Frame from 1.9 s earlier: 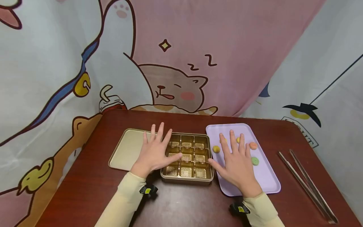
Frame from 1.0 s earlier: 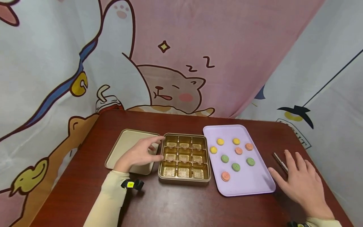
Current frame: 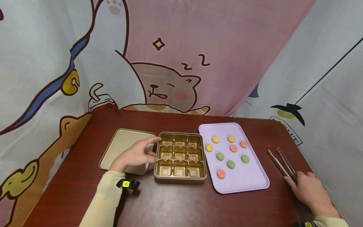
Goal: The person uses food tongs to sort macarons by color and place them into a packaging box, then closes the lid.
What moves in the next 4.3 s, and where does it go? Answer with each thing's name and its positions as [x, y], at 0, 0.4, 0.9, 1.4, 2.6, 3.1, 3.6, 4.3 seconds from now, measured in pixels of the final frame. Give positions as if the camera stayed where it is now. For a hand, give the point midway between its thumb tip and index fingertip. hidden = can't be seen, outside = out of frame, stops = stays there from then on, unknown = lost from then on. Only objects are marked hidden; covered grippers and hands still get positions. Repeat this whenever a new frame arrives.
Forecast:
metal food tongs: [289, 172] [287, 171] [285, 167] [277, 168] [264, 171] [264, 174] [263, 175] [240, 169]
green macaron: [246, 159] [246, 159] [246, 159] [246, 159] [246, 159] [245, 159] [241, 154] [219, 147]
right hand: [298, 182] [301, 181] [300, 178] [293, 178] [279, 183] [277, 185] [272, 178] [251, 171]

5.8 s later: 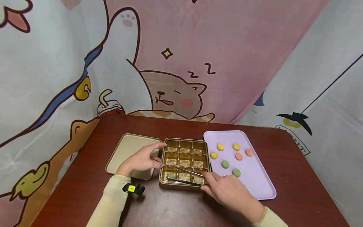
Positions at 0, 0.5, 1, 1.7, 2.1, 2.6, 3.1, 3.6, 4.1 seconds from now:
metal food tongs: [194, 179] [198, 177] [225, 172] [251, 180] [257, 184] stops
right hand: [208, 183] [214, 182] [237, 179] [264, 189] [269, 193] [269, 196] stops

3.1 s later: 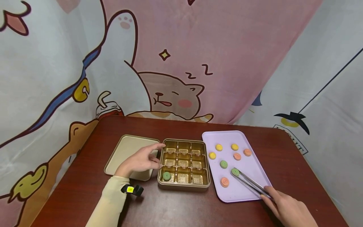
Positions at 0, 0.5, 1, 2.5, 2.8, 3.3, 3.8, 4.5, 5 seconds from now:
metal food tongs: [255, 186] [255, 187] [255, 186] [234, 171] [223, 169] [203, 165] [191, 165] [190, 165] [195, 164]
green macaron: [235, 172] [235, 172] [235, 172] [213, 158] [201, 156] [183, 156] [171, 158] [169, 164] [169, 164]
right hand: [266, 197] [267, 198] [266, 198] [245, 180] [233, 175] [215, 172] [204, 170] [203, 170] [208, 170]

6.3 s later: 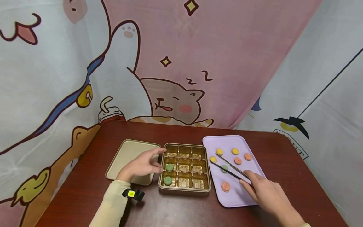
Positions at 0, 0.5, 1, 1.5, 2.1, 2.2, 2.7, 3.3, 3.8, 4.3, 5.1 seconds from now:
metal food tongs: [234, 172] [243, 177] [244, 179] [244, 182] [243, 182] [243, 182] [243, 180] [240, 174] [230, 168] [216, 161] [196, 156]
green macaron: [225, 168] [225, 168] [225, 168] [225, 169] [225, 168] [225, 168] [223, 167] [221, 161] [211, 155] [197, 150] [178, 148]
right hand: [246, 180] [253, 187] [254, 188] [255, 191] [254, 191] [254, 191] [253, 189] [251, 184] [242, 176] [228, 168] [208, 162]

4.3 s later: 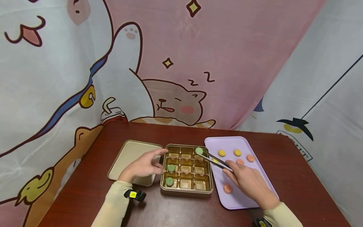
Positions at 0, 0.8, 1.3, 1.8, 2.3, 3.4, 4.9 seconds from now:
metal food tongs: [218, 163] [198, 157] [194, 157] [196, 157] [204, 158] [234, 165] [233, 171]
green macaron: [199, 151] [179, 149] [174, 156] stops
right hand: [230, 169] [210, 163] [207, 162] [208, 164] [216, 165] [244, 169] [245, 179]

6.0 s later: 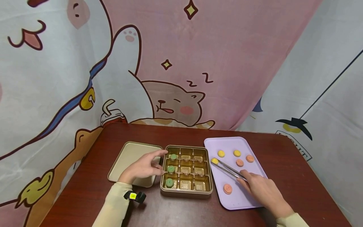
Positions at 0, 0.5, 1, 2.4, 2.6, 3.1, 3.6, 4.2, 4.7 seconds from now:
metal food tongs: [233, 172] [233, 171] [235, 167] [212, 175] [211, 179] [209, 185] [210, 185] [214, 180] [221, 170]
yellow macaron: [215, 161] [216, 161] [216, 155] [192, 166] [191, 169] [188, 178] [186, 186] stops
right hand: [245, 181] [245, 181] [246, 176] [225, 183] [224, 186] [223, 193] [224, 192] [227, 187] [232, 177]

